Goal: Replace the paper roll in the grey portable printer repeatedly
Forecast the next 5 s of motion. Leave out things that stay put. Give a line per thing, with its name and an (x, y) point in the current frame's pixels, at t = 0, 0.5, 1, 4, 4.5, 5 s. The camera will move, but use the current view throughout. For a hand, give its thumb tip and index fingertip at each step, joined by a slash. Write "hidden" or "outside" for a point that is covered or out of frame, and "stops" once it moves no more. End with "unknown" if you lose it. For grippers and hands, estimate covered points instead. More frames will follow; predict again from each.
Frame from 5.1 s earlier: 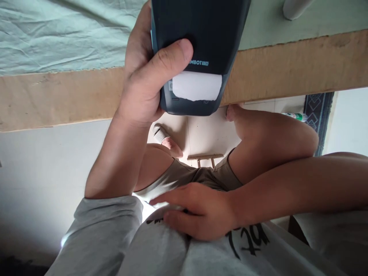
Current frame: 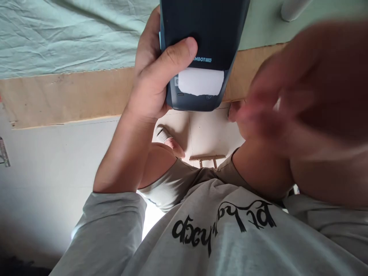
dark grey portable printer: (201, 46) (207, 34) (201, 33) (200, 34) (197, 35) (196, 42)
white paper roll with narrow core: (201, 81) (207, 74) (198, 71) outside stops
white paper roll with wide core: hidden hidden hidden outside hidden (210, 5)
left hand: (189, 34)/(191, 13) outside outside/(182, 17) outside/(193, 21) outside/(194, 15) outside/(194, 9)

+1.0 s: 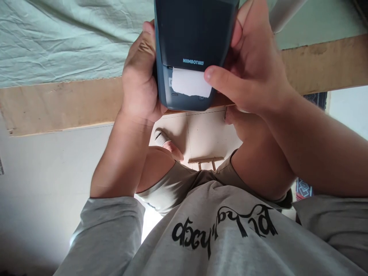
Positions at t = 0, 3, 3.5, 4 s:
dark grey portable printer: (193, 48) (192, 50) (189, 51) (189, 56)
white paper roll with narrow core: (191, 82) (254, 16) stops
white paper roll with wide core: (285, 13) outside outside (200, 35)
left hand: (131, 8)/(176, 35) (127, 8)/(185, 38) (151, 10)/(186, 33) (124, 11)/(186, 29)
right hand: (209, 75)/(236, 46) (286, 22)/outside unknown

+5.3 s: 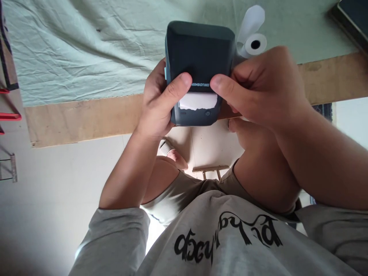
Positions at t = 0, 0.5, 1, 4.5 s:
white paper roll with narrow core: (251, 46) (251, 46) (251, 46) (245, 67)
white paper roll with wide core: (198, 100) (197, 102) (192, 98) (306, 27)
left hand: (183, 70)/(192, 67) (180, 54)/(190, 54) (157, 51)/(181, 58) (148, 56)/(191, 60)
right hand: (210, 84)/(243, 104) (205, 85)/(234, 109) (204, 94)/(233, 108) (239, 89)/(235, 57)

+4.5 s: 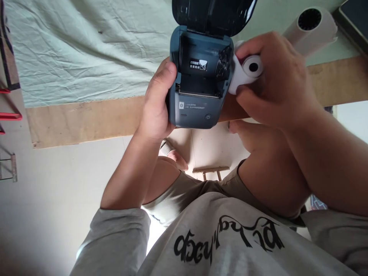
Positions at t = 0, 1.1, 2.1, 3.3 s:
white paper roll with narrow core: (246, 71) (247, 75) (204, 72) (200, 107)
left hand: (150, 61)/(192, 64) (169, 63)/(191, 70) (175, 74)/(194, 66) (186, 80)/(193, 70)
right hand: (240, 92)/(236, 61) (236, 98)/(234, 59) (222, 74)/(212, 72) (210, 80)/(213, 34)

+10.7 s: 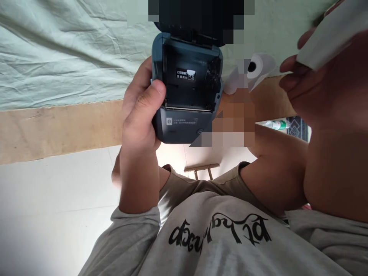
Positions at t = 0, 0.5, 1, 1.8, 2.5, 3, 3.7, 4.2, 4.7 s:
dark grey portable printer: (186, 90) (186, 92) (179, 101) (184, 97) (184, 98) (183, 95) (188, 92) (185, 91) (183, 88)
white paper roll with wide core: (333, 32) (266, 46) (196, 60) (188, 79) (185, 84) (187, 100) (193, 124) (186, 122) (183, 122)
black smartphone: (358, 53) (358, 53) (358, 53) (358, 53) (358, 53) (358, 53) (358, 53) (358, 53) (359, 25)
left hand: (158, 79)/(187, 63) (155, 78)/(181, 68) (156, 88)/(173, 58) (150, 86)/(177, 65) (151, 86)/(177, 76) (179, 113)/(173, 79) (182, 124)/(154, 40) (179, 92)/(180, 81) (171, 95)/(178, 65)

